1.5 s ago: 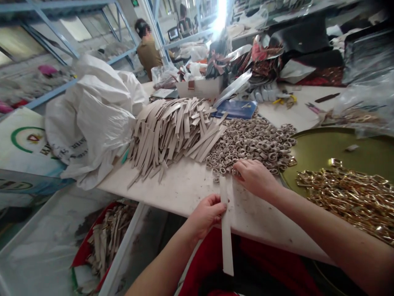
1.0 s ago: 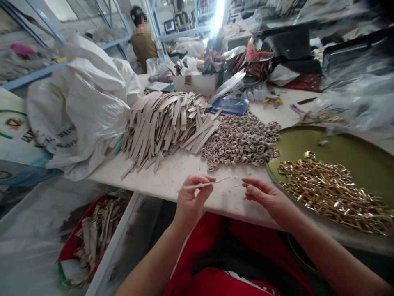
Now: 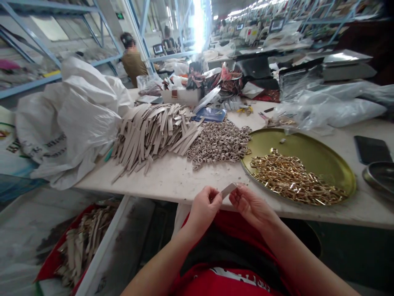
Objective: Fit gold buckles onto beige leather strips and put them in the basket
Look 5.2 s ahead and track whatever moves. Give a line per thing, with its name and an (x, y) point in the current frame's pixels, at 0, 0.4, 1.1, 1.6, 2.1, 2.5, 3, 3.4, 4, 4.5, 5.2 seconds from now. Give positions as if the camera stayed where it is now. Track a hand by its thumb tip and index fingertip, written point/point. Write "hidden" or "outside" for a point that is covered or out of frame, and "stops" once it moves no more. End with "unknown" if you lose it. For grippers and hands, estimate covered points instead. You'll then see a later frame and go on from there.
beige leather strip: (225, 192) (224, 193) (229, 191) (225, 183) (224, 189) (218, 198) (210, 193) (216, 192) (226, 207) (225, 208) (226, 203)
gold buckle: hidden hidden hidden hidden (231, 201) (222, 208) (227, 196) (223, 199) (222, 209) (222, 215) (219, 205)
small beige leather loop: (236, 188) (230, 188) (221, 192) hidden hidden hidden hidden hidden hidden hidden hidden
left hand: (220, 195)/(219, 200) (218, 196)/(217, 204) (226, 195)/(227, 190) (222, 186)/(224, 195) (228, 200)/(226, 201) (221, 208)/(220, 212) (214, 201)/(215, 208) (220, 198)/(220, 201) (222, 217)/(225, 219) (223, 214)/(221, 221) (225, 207)/(223, 215)
right hand: (236, 186)/(237, 185) (231, 190)/(229, 185) (227, 195)/(225, 193) (256, 161)/(255, 165) (229, 205)/(232, 207) (222, 210)/(220, 206) (225, 193)/(225, 192) (220, 206)/(216, 195) (225, 211)/(226, 209) (226, 210)/(226, 215) (225, 203)/(226, 208)

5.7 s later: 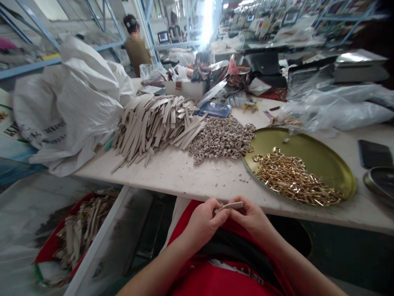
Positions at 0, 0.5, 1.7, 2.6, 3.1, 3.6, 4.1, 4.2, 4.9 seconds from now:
beige leather strip: (229, 206) (219, 181) (219, 199) (222, 196) (223, 199) (233, 221) (235, 243) (236, 244) (224, 205)
gold buckle: (219, 207) hidden (221, 198) (230, 192) (238, 196) (244, 219) (253, 234) (255, 231) (239, 201)
small beige leather loop: hidden (235, 154) (228, 194) (226, 199) (230, 211) (234, 225) (238, 241) (240, 241) (223, 196)
left hand: (228, 209)/(222, 216) (220, 182)/(219, 189) (221, 206)/(225, 198) (226, 197)/(222, 200) (231, 203)/(227, 198) (235, 225)/(233, 218) (238, 238)/(237, 227) (236, 235)/(237, 230) (230, 210)/(227, 219)
right hand: (225, 209)/(231, 211) (235, 159)/(234, 161) (226, 200)/(224, 200) (229, 191)/(231, 197) (227, 198)/(228, 199) (234, 223)/(236, 227) (238, 236)/(242, 239) (241, 230)/(243, 237) (230, 201)/(224, 198)

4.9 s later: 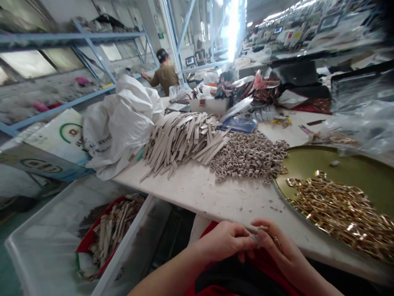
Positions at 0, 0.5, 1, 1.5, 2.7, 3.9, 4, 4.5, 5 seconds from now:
beige leather strip: (251, 237) (233, 201) (225, 203) (225, 205) hidden (226, 205) stops
beige leather strip: hidden hidden (212, 150) (209, 155) (239, 201) (251, 207) (251, 205) (251, 200) (245, 217)
gold buckle: (271, 236) (245, 197) hidden hidden hidden (251, 198) stops
gold buckle: hidden hidden hidden hidden hidden hidden hidden (257, 205) (255, 226)
small beige leather loop: (249, 224) (240, 199) (240, 200) hidden hidden hidden hidden hidden hidden
left hand: (260, 245)/(256, 256) (234, 191)/(229, 195) (209, 162)/(206, 161) (205, 166)/(202, 163) (242, 205)/(243, 216) (251, 211)/(250, 220) (251, 210)/(252, 219) (257, 208)/(252, 211) (254, 226)/(253, 228)
right hand: (259, 232)/(252, 227) (244, 197)/(240, 196) (246, 195)/(243, 193) (251, 193)/(247, 191) (243, 202)/(241, 201) (292, 179)/(290, 181) (294, 179)/(291, 181) (253, 209)/(253, 207) (255, 234)/(256, 227)

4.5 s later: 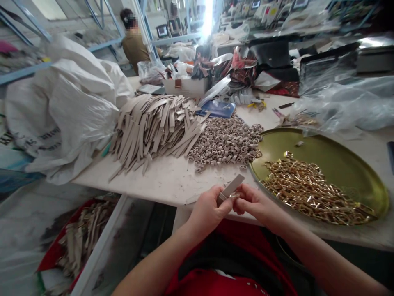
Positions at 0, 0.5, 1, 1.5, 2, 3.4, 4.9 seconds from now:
beige leather strip: (228, 191) (223, 211) (227, 225) (232, 221) (231, 214) (227, 219) (224, 219)
gold buckle: (235, 196) (232, 218) (239, 218) (225, 222) (222, 215) hidden (230, 215)
small beige leather loop: hidden hidden hidden hidden hidden (233, 214) (230, 222)
left hand: (234, 199)/(230, 202) (232, 219)/(230, 220) (222, 233)/(223, 242) (229, 230)/(227, 238) (229, 220)/(225, 231) (224, 221)/(224, 233) (226, 218)/(221, 215)
right hand: (231, 200)/(231, 198) (232, 228)/(233, 219) (244, 224)/(239, 212) (232, 230)/(230, 225) (228, 219)/(231, 223) (237, 213)/(236, 216) (230, 223)/(227, 220)

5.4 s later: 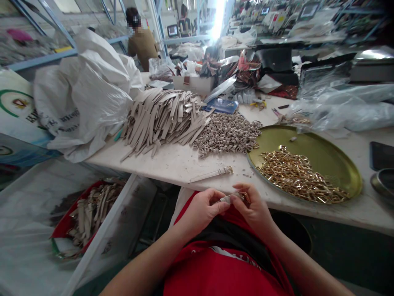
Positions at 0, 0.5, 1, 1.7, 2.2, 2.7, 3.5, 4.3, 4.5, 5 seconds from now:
beige leather strip: (224, 201) (229, 211) (219, 192) (204, 180) (205, 177) stops
beige leather strip: hidden hidden hidden hidden (196, 125) (199, 204) (199, 174) (221, 186) (231, 180) (219, 167)
gold buckle: (243, 197) (246, 208) (234, 194) (226, 179) (221, 171) (224, 170) (229, 169) stops
small beige leather loop: hidden hidden hidden hidden hidden hidden (218, 151) (226, 181) (222, 183) hidden
left hand: (229, 206)/(227, 203) (236, 213)/(231, 209) (225, 191)/(222, 199) (206, 149)/(203, 155) (188, 135)/(189, 137) (212, 186)/(213, 190) (206, 168)/(208, 169) (224, 190)/(227, 196) (224, 187)/(225, 177) (215, 171)/(219, 176)
right hand: (230, 196)/(233, 195) (233, 205)/(231, 210) (225, 185)/(220, 181) (215, 161)/(213, 163) (222, 158)/(220, 156) (219, 161)/(218, 170) (219, 151)/(219, 155) (228, 182)/(227, 179) (229, 185)/(227, 183) (263, 153)/(264, 151)

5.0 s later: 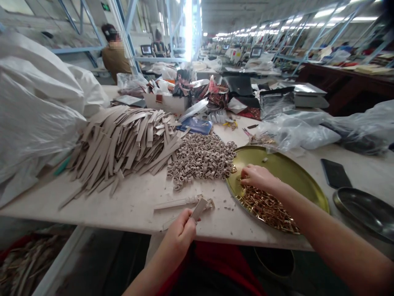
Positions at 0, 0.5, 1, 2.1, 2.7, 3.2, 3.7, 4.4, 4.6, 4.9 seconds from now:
beige leather strip: (198, 211) (213, 208) (216, 236) (204, 233) (208, 230) (220, 239) (224, 262) (207, 212) (208, 211) hidden
gold buckle: hidden hidden (236, 246) (210, 223) (205, 234) (214, 246) (213, 262) (202, 212) (203, 212) hidden
left hand: (193, 219)/(198, 225) (216, 217)/(216, 216) (217, 250)/(217, 245) (204, 237)/(208, 246) (207, 238)/(207, 244) (218, 251)/(211, 262) (220, 271)/(212, 285) (208, 214)/(206, 221) (209, 215)/(204, 221) unknown
right hand: (242, 180)/(243, 177) (217, 219)/(212, 214) (218, 249)/(204, 224) (211, 227)/(208, 218) (211, 228)/(209, 234) (221, 242)/(221, 239) (222, 262)/(225, 268) (225, 177)/(224, 178) (222, 177)/(221, 177) (222, 188)/(217, 186)

